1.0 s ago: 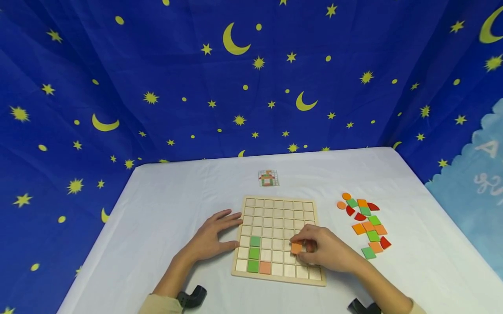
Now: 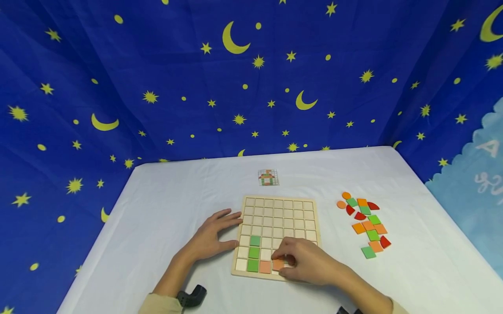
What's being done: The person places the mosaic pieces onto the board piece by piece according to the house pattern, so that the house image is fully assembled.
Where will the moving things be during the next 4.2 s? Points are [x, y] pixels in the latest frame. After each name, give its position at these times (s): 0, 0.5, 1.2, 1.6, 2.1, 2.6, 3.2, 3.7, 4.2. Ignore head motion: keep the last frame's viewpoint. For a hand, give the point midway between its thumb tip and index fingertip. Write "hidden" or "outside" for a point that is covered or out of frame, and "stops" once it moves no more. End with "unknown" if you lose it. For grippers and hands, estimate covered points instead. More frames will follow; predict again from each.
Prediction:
right hand: [273, 268] [272, 271] [284, 263] [301, 252] [327, 245] [347, 246] [363, 248] [370, 251] [364, 253]

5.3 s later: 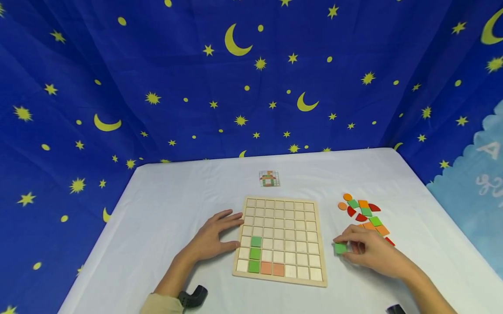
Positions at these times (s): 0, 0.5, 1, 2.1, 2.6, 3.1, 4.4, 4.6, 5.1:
mint green square tile: [340, 249] [328, 249] [318, 250] [300, 244] [293, 244] [290, 248] [291, 268] stops
right hand: [337, 251] [323, 251] [314, 253] [296, 245] [288, 246] [285, 250] [287, 271] stops

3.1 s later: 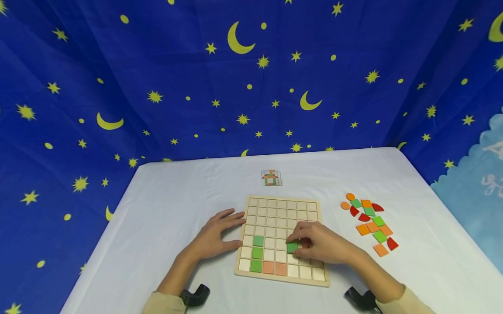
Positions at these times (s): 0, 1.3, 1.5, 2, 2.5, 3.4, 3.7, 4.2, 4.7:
mint green square tile: [292, 248] [293, 268] stops
right hand: [287, 250] [289, 271] [289, 272] [289, 272] [288, 263] [317, 228] [328, 216] [349, 206] [357, 202]

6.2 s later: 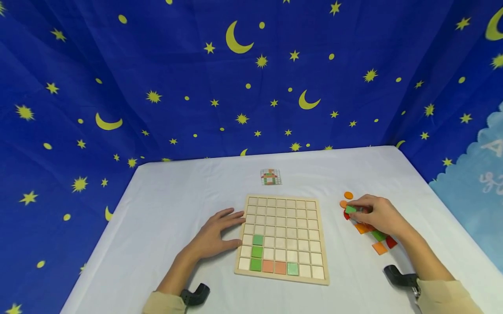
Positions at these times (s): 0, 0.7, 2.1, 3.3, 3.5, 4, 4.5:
mint green square tile: [351, 210] [332, 219] [302, 245] [292, 255] stops
right hand: [346, 211] [329, 221] [297, 246] [287, 257] [287, 256] [287, 256] [302, 243]

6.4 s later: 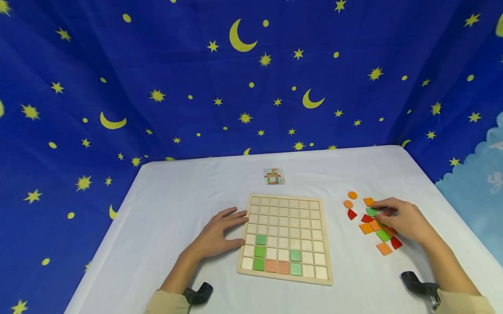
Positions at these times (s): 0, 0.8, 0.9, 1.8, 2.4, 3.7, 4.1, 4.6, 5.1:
mint green square tile: [372, 212] [371, 213] [372, 214] [343, 221] [323, 231] [299, 244] stops
right hand: [371, 212] [369, 215] [369, 215] [343, 222] [322, 232] [297, 245] [292, 245] [293, 245] [309, 235]

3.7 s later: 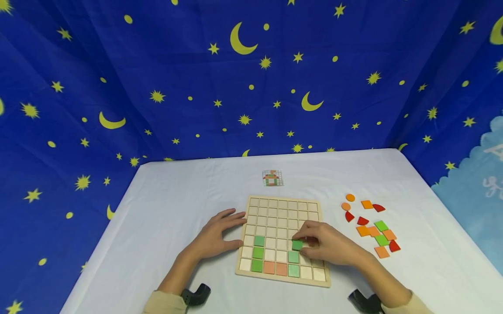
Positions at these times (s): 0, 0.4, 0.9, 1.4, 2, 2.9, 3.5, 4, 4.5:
bright orange square tile: [363, 231] [363, 231] [363, 231] [363, 231] [364, 230] [366, 229] [354, 232] [335, 231] [315, 232]
right hand: [295, 246] [290, 246] [291, 246] [307, 237] [336, 232] [363, 231] [352, 233] [332, 233] [313, 233]

